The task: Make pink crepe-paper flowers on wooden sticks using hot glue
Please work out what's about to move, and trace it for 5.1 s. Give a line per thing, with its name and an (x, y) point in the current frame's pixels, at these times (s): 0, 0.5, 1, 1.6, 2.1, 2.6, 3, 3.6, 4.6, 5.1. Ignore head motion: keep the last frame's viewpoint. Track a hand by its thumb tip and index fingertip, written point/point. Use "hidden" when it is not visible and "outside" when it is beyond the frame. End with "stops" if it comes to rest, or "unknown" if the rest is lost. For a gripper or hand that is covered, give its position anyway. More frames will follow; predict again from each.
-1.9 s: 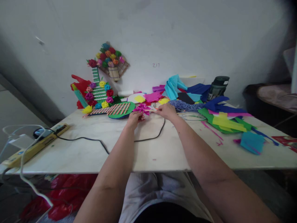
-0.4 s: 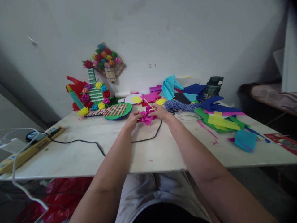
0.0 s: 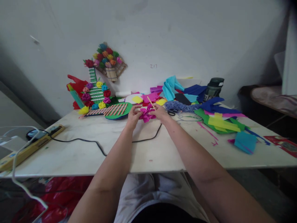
thin wooden stick: (151, 103) (151, 103) (155, 101) (148, 111) (146, 111) (147, 111) (147, 113) (156, 102) (148, 107) (149, 113)
left hand: (144, 112)/(141, 108) (147, 112)/(143, 111) (146, 114)/(142, 113) (146, 117)/(144, 114) stops
right hand: (149, 114)/(149, 108) (148, 112)/(150, 107) (150, 108)/(151, 106) (149, 115)/(149, 114) (150, 114)/(150, 115) (151, 113)/(151, 115) (152, 112)/(152, 114) (158, 108)/(158, 110) (152, 114)/(151, 116) (151, 115)/(152, 117)

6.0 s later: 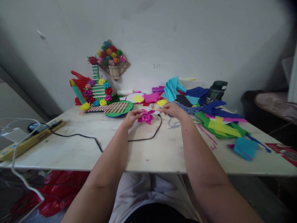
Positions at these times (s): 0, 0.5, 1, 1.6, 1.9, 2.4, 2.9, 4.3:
thin wooden stick: (155, 110) (154, 112) (153, 114) (152, 115) (151, 115) (149, 115) (149, 115) (156, 109)
right hand: (159, 110)/(164, 115) (159, 113)/(163, 116) (158, 114)/(162, 116) (158, 115)/(160, 115) (156, 116)/(155, 115) (152, 117)/(148, 116) (153, 117)/(148, 116) (154, 113)/(153, 113)

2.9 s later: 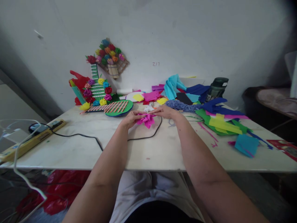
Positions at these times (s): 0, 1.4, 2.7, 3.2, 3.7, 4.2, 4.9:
pink crepe-paper flower: (146, 120) (147, 113) (146, 116) (144, 115) (144, 113) (145, 114) (143, 112)
thin wooden stick: (149, 113) (156, 107) (150, 103) (152, 108) (152, 108) (151, 112) (155, 108)
left hand: (145, 117)/(146, 114) (143, 112)/(144, 108) (147, 116)/(148, 110) (146, 115)/(146, 108) (146, 116)/(146, 107) (146, 116)/(146, 108) (144, 113)/(141, 105)
right hand: (153, 115)/(148, 114) (154, 112)/(153, 111) (152, 105)/(152, 106) (155, 110)/(159, 112) (157, 112)/(159, 113) (155, 113)/(155, 112) (158, 111)/(160, 114)

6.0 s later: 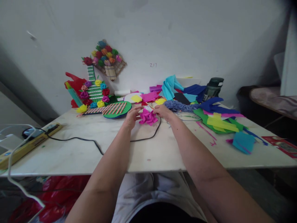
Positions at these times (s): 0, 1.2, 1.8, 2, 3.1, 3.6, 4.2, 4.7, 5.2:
thin wooden stick: (151, 107) (151, 106) (151, 113) stops
left hand: (140, 110)/(143, 107) (146, 117)/(145, 115) (142, 114)/(141, 112) (142, 114)/(143, 110) (143, 112)/(143, 113) (144, 113)/(143, 114) stops
right hand: (153, 113)/(156, 112) (150, 108)/(152, 112) (151, 114)/(148, 111) (152, 113)/(149, 112) (150, 113)/(146, 112) (149, 113)/(145, 110) (149, 113)/(145, 110) (147, 113)/(145, 110) (146, 112)/(147, 113)

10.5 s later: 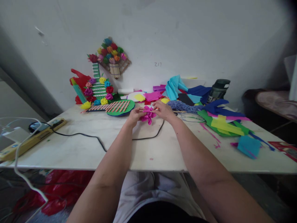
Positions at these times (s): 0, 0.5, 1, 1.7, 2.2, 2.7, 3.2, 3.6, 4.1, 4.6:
pink crepe-paper flower: (148, 115) (149, 115) (147, 114) (143, 110) (139, 109) stops
thin wooden stick: (150, 111) (151, 110) (164, 105) (186, 126) (186, 126) hidden hidden hidden hidden hidden
white hot glue gun: (149, 108) (149, 108) (149, 108) (153, 109) (160, 106) (161, 101) (153, 104) (153, 103) (152, 104) (156, 101)
left hand: (148, 113)/(146, 110) (148, 113)/(148, 109) (147, 111)/(146, 108) (143, 108)/(141, 106) (139, 106)/(137, 104) stops
right hand: (152, 111)/(153, 111) (153, 111)/(153, 110) (164, 107)/(165, 107) (155, 114)/(155, 109) (161, 110)/(164, 107) (157, 107)/(159, 109) (151, 111)/(155, 112) (151, 111)/(155, 111) (150, 111)/(154, 111) (153, 107)/(158, 110)

